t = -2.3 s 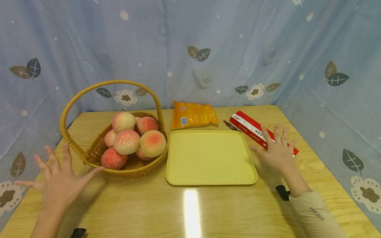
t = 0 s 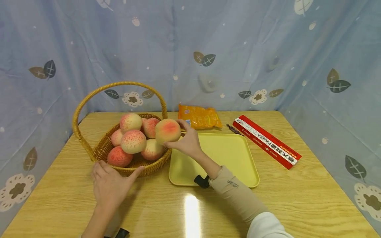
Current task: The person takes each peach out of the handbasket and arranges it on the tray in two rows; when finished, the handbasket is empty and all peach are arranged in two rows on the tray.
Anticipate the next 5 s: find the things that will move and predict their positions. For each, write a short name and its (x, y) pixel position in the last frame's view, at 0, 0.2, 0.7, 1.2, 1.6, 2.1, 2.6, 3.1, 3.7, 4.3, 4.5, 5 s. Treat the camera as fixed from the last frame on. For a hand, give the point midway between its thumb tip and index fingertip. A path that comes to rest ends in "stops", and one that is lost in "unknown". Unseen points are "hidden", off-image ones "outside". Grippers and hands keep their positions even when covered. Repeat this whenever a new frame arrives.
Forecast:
smooth yellow peach with red blush: (168, 132) (179, 128) (193, 130) (188, 136) (184, 136) stops
pink speckled cream peach: (133, 141) (133, 141) (133, 141) (133, 141) (133, 141) (133, 141) (133, 141) (133, 143) (140, 144) (168, 131) (179, 127) (203, 123)
right hand: (169, 132) (181, 128) (193, 130) (187, 135) (183, 135) (182, 124) (144, 137) (134, 142) (141, 143) (172, 130) (184, 126) (206, 123)

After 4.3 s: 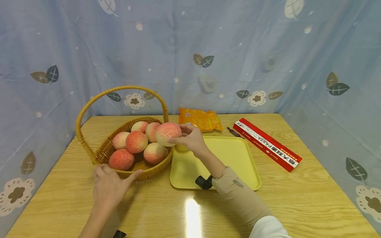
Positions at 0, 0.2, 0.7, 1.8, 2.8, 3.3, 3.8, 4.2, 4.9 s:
pink speckled cream peach: (168, 134) (180, 130) (203, 126) (205, 138) (201, 139) stops
red and yellow speckled peach: (136, 141) (136, 141) (136, 141) (136, 141) (136, 141) (136, 142) (136, 142) (144, 139) (180, 134)
right hand: (173, 133) (185, 129) (207, 126) (208, 135) (169, 136) (136, 141) (136, 143) (146, 139) (184, 135)

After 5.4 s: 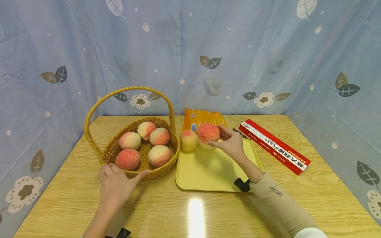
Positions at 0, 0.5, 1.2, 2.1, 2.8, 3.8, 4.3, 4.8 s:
red and yellow speckled peach: (209, 134) (226, 132) (228, 142) stops
pink and cream peach: (160, 156) (160, 156) (160, 156) (160, 156) (160, 156) (158, 150) (183, 141) (207, 138)
right hand: (213, 134) (231, 132) (233, 140) (228, 140) (164, 148) (158, 146) (186, 137) (211, 135)

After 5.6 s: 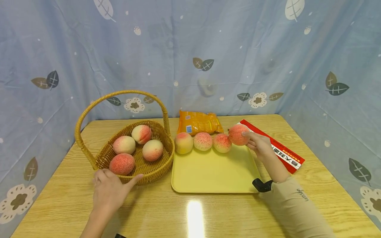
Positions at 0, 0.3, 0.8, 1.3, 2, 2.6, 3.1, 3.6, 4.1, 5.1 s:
red and cream peach: (152, 151) (152, 151) (152, 151) (152, 151) (152, 151) (152, 151) (151, 151) (151, 151) (154, 146) (186, 152)
right hand: (247, 132) (249, 137) (243, 140) (247, 132) (218, 135) (161, 147) (153, 147) (151, 151) (155, 145) (188, 153)

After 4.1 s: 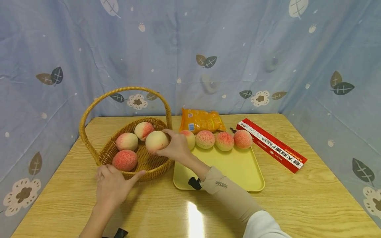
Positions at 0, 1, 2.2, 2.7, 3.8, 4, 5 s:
red and cream peach: (157, 143) (189, 149) (188, 164) (192, 159) (186, 165) stops
right hand: (158, 143) (190, 150) (195, 159) (199, 153) (187, 163) (175, 152) (123, 160)

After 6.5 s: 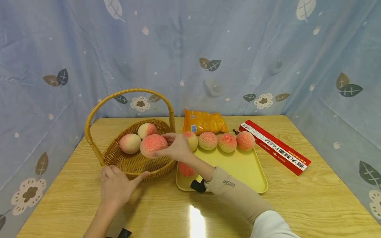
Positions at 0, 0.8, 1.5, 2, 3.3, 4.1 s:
red speckled peach: (154, 146) (192, 144) (210, 146) (213, 160) stops
right hand: (156, 146) (196, 145) (215, 148) (216, 161) (214, 164) (211, 157)

